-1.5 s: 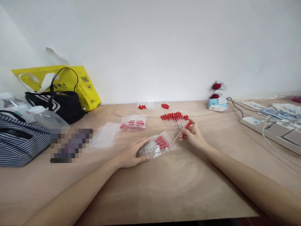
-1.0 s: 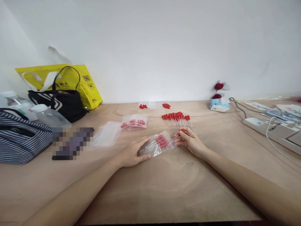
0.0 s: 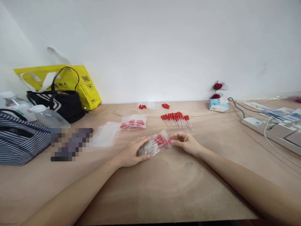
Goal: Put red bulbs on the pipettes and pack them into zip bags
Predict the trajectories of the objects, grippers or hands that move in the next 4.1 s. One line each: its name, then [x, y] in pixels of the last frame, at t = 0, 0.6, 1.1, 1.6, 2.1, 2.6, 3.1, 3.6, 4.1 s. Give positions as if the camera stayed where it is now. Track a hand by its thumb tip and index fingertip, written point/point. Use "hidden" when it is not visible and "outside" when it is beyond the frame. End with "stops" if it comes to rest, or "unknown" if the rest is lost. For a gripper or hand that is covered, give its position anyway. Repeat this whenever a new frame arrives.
clear zip bag of pipettes: [156, 144] [156, 144] [158, 146] [164, 146] [157, 122] [147, 122] stops
clear zip bag: hidden hidden hidden hidden [107, 131] [109, 134] [159, 150] [158, 146] [156, 146]
left hand: [150, 156]/[151, 138] [149, 156]/[151, 139] [149, 159]/[153, 140] [148, 157]/[151, 139] [113, 135]/[106, 132] [106, 142]/[111, 144] [154, 156]/[157, 146] [161, 155]/[163, 141] [161, 156]/[162, 141]
right hand: [171, 142]/[169, 140] [168, 145]/[173, 146] [167, 139]/[171, 139] [167, 136]/[171, 140] [164, 120]/[163, 120] [154, 131]/[154, 128] [173, 147]/[172, 146] [172, 149]/[173, 145] [174, 156]/[162, 152]

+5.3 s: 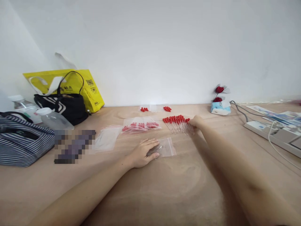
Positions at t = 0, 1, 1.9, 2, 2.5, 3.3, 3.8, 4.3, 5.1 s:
pipette with red bulb: [191, 124] [168, 143] [161, 147] [161, 147] [161, 147] [161, 147] hidden hidden hidden
pipette with red bulb: hidden [190, 126] [189, 125] [189, 125] [195, 124] [180, 137] [167, 147] [164, 146] hidden
left hand: [158, 154]/[161, 143] [158, 154]/[160, 142] [156, 153]/[158, 141] [153, 154]/[157, 139] [154, 157]/[156, 138] stops
right hand: [188, 121]/[189, 120] [173, 142]/[173, 142] [187, 122]/[190, 124] [188, 123]/[189, 124] [194, 121]/[192, 119] [181, 133]/[187, 129] [173, 145]/[171, 146] [169, 143]/[167, 145] [169, 144]/[167, 143]

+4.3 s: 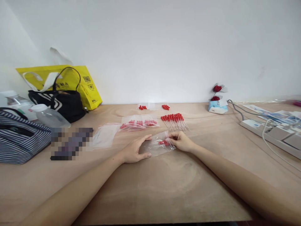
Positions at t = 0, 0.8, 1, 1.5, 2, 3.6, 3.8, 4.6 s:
pipette with red bulb: hidden hidden hidden [171, 121] [175, 126] hidden hidden hidden
pipette with red bulb: hidden hidden hidden hidden hidden [165, 120] [165, 120] [176, 131]
right hand: [166, 141]/[165, 143] [167, 141]/[165, 140] [174, 128]/[174, 127] [169, 122]/[169, 120] [174, 123]/[177, 113] [159, 123]/[161, 120] [158, 120]/[160, 114] [177, 128]/[182, 125]

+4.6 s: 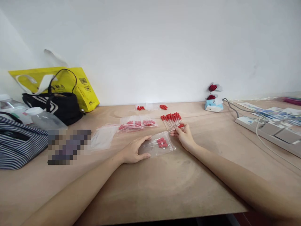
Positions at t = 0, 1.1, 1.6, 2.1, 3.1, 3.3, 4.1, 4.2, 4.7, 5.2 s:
pipette with red bulb: [174, 130] [157, 141] hidden hidden hidden hidden hidden hidden hidden hidden
pipette with red bulb: hidden hidden hidden [164, 121] [176, 133] [175, 135] [167, 140] [166, 141] [160, 144] [158, 143]
right hand: [175, 127]/[180, 124] [161, 137]/[160, 137] [167, 131]/[166, 132] [162, 122]/[162, 118] [176, 131]/[182, 124] [174, 133]/[182, 127] [173, 136]/[176, 135] [172, 139]/[174, 138] [169, 139]/[170, 142] [168, 142]/[165, 138]

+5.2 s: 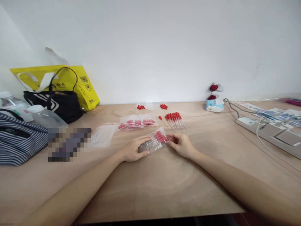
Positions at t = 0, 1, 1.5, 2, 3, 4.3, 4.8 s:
clear zip bag: [154, 141] [155, 141] [157, 142] [156, 132] [154, 117] [150, 125] [152, 125]
clear zip bag: hidden hidden hidden hidden hidden [135, 155] [152, 157]
left hand: [149, 153]/[153, 139] [149, 153]/[154, 139] [148, 155]/[154, 141] [142, 139]/[143, 136] unknown
right hand: [167, 142]/[164, 137] [169, 137]/[171, 139] [165, 137]/[170, 139] unknown

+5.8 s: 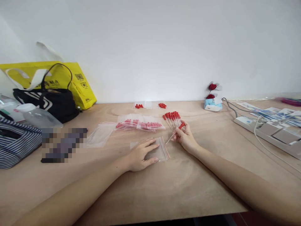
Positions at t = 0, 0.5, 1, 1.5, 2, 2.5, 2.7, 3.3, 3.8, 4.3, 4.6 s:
clear zip bag: [151, 151] [151, 150] [156, 148] [158, 147] stops
pipette with red bulb: [174, 133] [166, 140] [163, 147] [162, 148] [160, 148] [160, 148] [160, 148] [160, 148] hidden hidden hidden
pipette with red bulb: [167, 122] [167, 122] [167, 122] [167, 122] [167, 122] [164, 119] [169, 115] [178, 131] [163, 146] hidden hidden
left hand: [157, 160]/[160, 146] [157, 159]/[159, 141] [163, 157]/[165, 141] [152, 156]/[156, 143] [151, 157]/[155, 144] [150, 158]/[155, 145] [150, 158]/[155, 145] [149, 157]/[154, 142] stops
right hand: [176, 129]/[181, 120] [172, 131]/[172, 130] [170, 146]/[172, 144] [170, 147]/[173, 146] [172, 128]/[172, 129] [163, 119]/[162, 115] [168, 115]/[167, 107] [180, 129]/[184, 125] [168, 143]/[168, 145] [171, 121]/[171, 122] [166, 114]/[166, 114]

